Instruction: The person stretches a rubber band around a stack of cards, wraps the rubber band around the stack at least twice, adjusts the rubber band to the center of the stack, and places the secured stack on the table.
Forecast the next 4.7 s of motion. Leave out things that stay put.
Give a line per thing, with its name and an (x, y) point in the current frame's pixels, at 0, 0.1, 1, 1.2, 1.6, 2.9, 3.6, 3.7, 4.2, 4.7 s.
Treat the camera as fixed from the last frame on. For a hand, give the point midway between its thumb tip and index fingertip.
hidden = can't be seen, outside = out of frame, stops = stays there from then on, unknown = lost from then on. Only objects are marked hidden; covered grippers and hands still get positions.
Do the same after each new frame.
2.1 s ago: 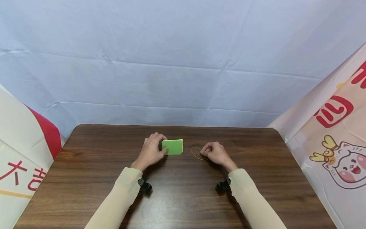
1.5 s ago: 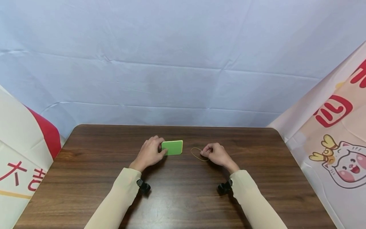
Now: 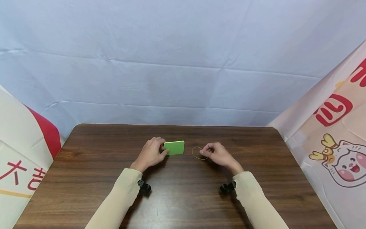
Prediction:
green card stack: (174, 148) (174, 148) (174, 145) (175, 143) (175, 140) (177, 139) (182, 144) (182, 145) (184, 145) (180, 133)
yellow rubber band: (200, 153) (200, 153) (206, 140) (209, 137) (210, 138) (197, 141) (194, 144) (192, 144) (191, 145) (188, 142)
left hand: (171, 150) (171, 150) (171, 149) (171, 148) (173, 144) (174, 141) (178, 146) (180, 146) (181, 146) (177, 135)
right hand: (206, 153) (206, 152) (212, 140) (217, 136) (215, 135) (197, 141) (194, 144) (193, 145) (192, 146) (191, 152)

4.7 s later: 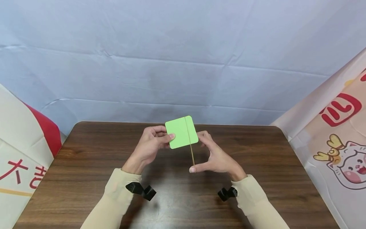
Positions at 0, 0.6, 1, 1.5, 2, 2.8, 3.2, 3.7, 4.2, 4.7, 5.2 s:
green card stack: (182, 132) (174, 125) (172, 123) (170, 120) (170, 120) (170, 131) (176, 136) (179, 141) (179, 146) (179, 149) (182, 146)
yellow rubber band: (190, 142) (186, 143) (185, 141) (185, 133) (184, 131) (181, 140) (186, 141) (188, 144) (189, 148) stops
left hand: (179, 135) (173, 129) (171, 127) (170, 124) (169, 124) (168, 132) (173, 137) (176, 141) (176, 148) (178, 150) (179, 147)
right hand: (193, 152) (191, 166) (192, 152) (194, 143) (198, 140) (196, 146) (192, 149) (192, 150) (195, 149) (190, 150) (192, 148)

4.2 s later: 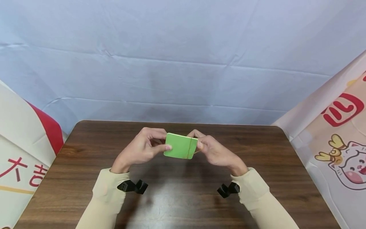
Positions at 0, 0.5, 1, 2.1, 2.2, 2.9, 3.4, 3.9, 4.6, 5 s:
yellow rubber band: (190, 148) (189, 151) (190, 149) (190, 148) (190, 148) (187, 141) (189, 141) stops
right hand: (196, 148) (192, 149) (193, 148) (196, 142) (197, 141) (193, 142) stops

